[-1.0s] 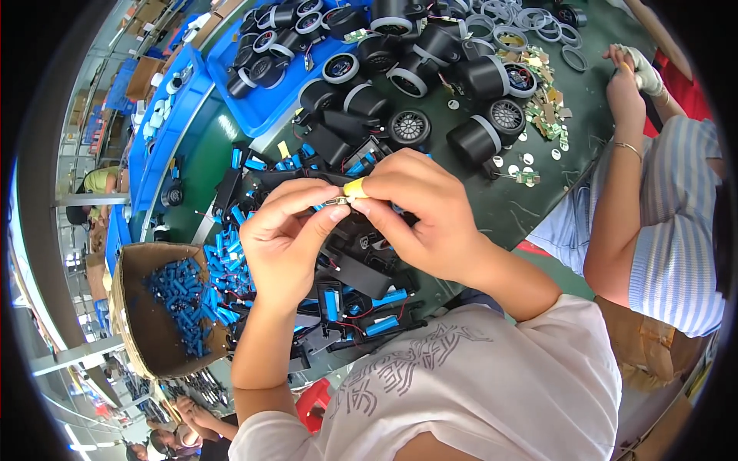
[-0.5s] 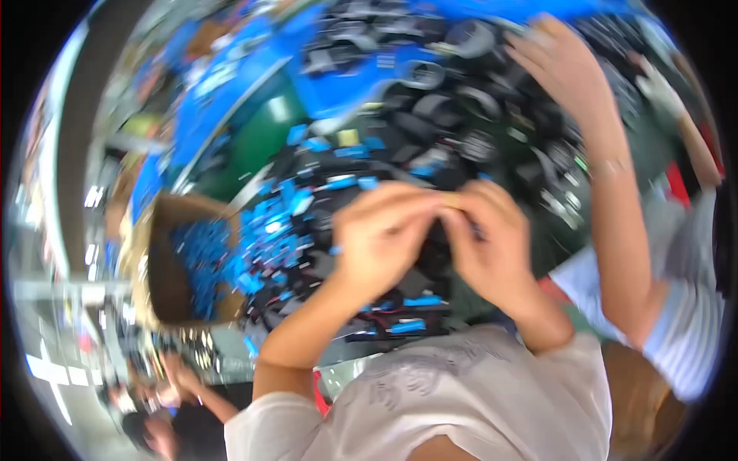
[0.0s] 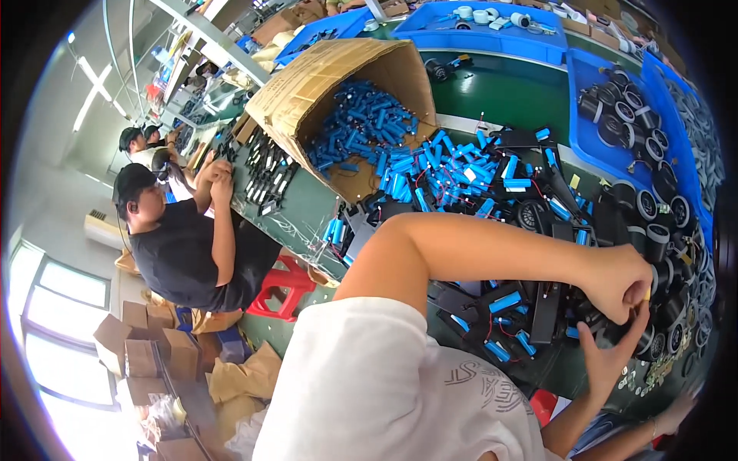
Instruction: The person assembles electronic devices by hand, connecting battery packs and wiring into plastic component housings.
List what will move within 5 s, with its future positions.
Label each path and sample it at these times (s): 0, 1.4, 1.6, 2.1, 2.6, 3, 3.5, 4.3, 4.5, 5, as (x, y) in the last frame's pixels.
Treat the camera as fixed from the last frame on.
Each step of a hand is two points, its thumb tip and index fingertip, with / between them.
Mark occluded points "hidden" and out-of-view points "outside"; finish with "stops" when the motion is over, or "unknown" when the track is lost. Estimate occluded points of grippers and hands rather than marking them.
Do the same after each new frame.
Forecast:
black wheel-shaped housing with grey ring, wired board and blue battery: (617, 323) (539, 228) (575, 225) (546, 182) (503, 80) (492, 61) stops
black wheel-shaped housing with grey ring, wired board and blue battery: (675, 208) (675, 208) (675, 208) (675, 208) (675, 208) (675, 208) (674, 205) (602, 251) stops
left hand: (620, 314)/(626, 301) (581, 246)/(595, 201) (572, 235)/(582, 188) (502, 90)/(499, 66) (505, 70)/(499, 58) (632, 224)/(644, 225) (660, 208)/(663, 197) (632, 228)/(637, 225) (626, 227)/(637, 223) (625, 227)/(635, 219)
right hand: (594, 323)/(641, 296) (570, 266)/(592, 195) (550, 258)/(577, 196) (620, 221)/(645, 179) (566, 312)/(573, 310) (569, 319)/(576, 312) (623, 332)/(627, 327) (631, 248)/(641, 244) (628, 238)/(637, 236) (632, 241)/(641, 238)

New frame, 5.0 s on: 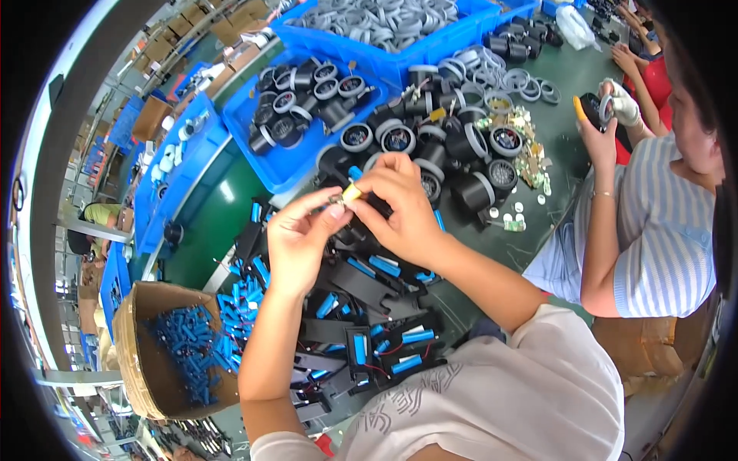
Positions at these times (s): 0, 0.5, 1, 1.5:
black wheel-shaped housing with grey ring, wired board and blue battery: (355, 230) (353, 230) (351, 233) (340, 197)
left hand: (339, 209)/(339, 188) (340, 209)/(340, 195) (335, 211)/(335, 199) (305, 197)/(314, 176)
right hand: (356, 205)/(357, 193) (355, 208)/(355, 201) (370, 232)/(356, 201) (374, 200)/(371, 148)

